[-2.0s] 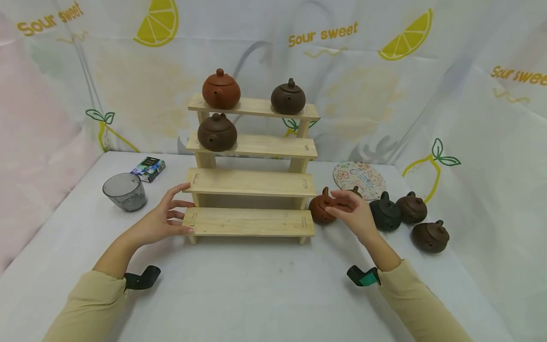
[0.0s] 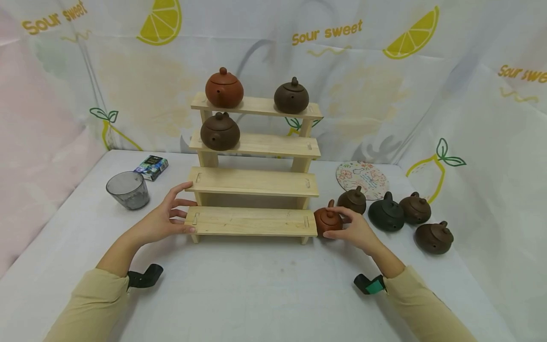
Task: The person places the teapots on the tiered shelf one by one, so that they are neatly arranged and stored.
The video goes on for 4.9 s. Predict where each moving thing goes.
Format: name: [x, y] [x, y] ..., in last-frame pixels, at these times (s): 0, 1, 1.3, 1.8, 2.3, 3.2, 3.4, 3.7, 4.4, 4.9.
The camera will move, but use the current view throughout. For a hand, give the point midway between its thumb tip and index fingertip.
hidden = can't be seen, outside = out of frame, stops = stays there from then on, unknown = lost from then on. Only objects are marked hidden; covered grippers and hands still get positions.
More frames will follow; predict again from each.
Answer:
red-brown clay teapot: [328, 221] [344, 196] [341, 182] [328, 167] [309, 155] [286, 141] stops
right hand: [323, 221] [342, 191] [339, 179] [326, 161] [307, 149] [281, 136] [281, 135] [280, 134] [299, 141] [317, 156]

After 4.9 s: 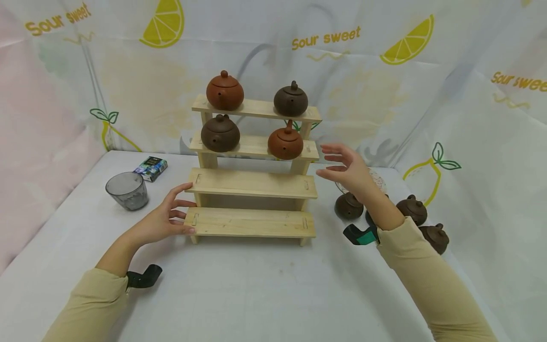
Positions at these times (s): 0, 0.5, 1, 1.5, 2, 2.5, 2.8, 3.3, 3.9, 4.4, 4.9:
dark brown clay teapot: [350, 205] [350, 205] [350, 205] [350, 205] [350, 205] [349, 206] [350, 207] [348, 207] [346, 201] [341, 192] [319, 190]
right hand: [315, 158] [329, 171] [339, 182] [349, 193] [349, 201] [348, 203] [348, 202] [344, 202] [343, 196] [339, 188] [317, 186]

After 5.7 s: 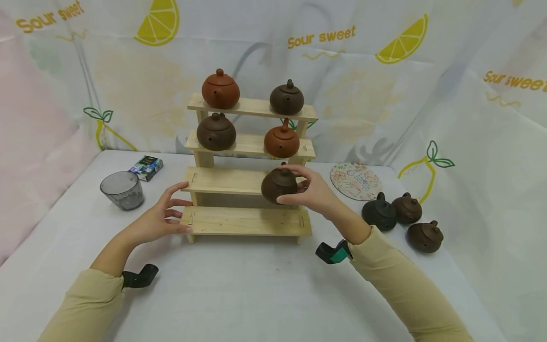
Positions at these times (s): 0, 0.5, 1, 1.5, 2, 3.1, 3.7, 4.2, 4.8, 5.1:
dark brown clay teapot: [279, 186] [252, 182] [234, 178] [223, 177] [212, 177] stops
right hand: [273, 182] [243, 179] [223, 174] [211, 173] [199, 174] [223, 176] [253, 182] [280, 190] [308, 193] [322, 196]

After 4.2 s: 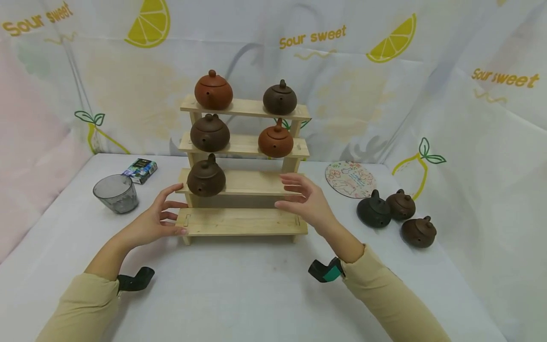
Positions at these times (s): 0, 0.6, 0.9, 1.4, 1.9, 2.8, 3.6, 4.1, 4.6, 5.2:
dark green clay teapot: [373, 211] [373, 211] [373, 211] [373, 211] [373, 211] [373, 211] [372, 211] [369, 213] [365, 216] [358, 214]
right hand: [275, 190] [303, 192] [316, 195] [336, 197] [356, 200] [382, 206] [373, 209] [366, 208] [360, 211] [355, 209]

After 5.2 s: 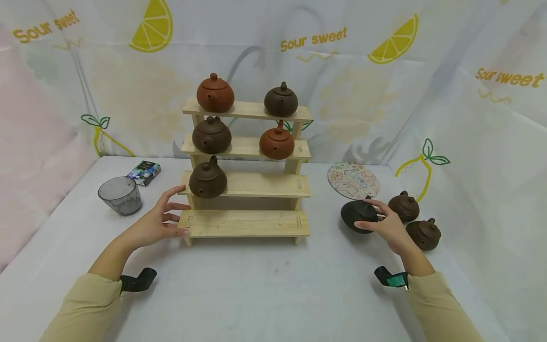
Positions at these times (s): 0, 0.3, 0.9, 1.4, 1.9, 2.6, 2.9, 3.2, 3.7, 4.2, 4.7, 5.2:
dark green clay teapot: [360, 216] [355, 212] [340, 202] [317, 195] [300, 192] [282, 184] [279, 180] stops
right hand: [357, 211] [353, 208] [339, 199] [316, 193] [295, 188] [275, 181] [273, 177] [274, 176] [289, 178] [312, 185] [334, 192] [358, 201]

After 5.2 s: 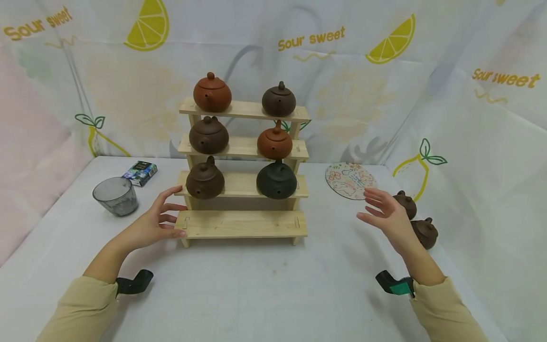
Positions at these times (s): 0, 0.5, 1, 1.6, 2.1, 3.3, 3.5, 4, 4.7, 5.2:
brown clay teapot: [422, 233] [422, 233] [422, 233] [422, 233] [418, 234] [407, 235] [399, 234] [386, 230] [365, 222] [350, 219]
right hand: [356, 201] [379, 209] [402, 213] [422, 217] [421, 223] [407, 227] [397, 228] [382, 222] [362, 215] [345, 214]

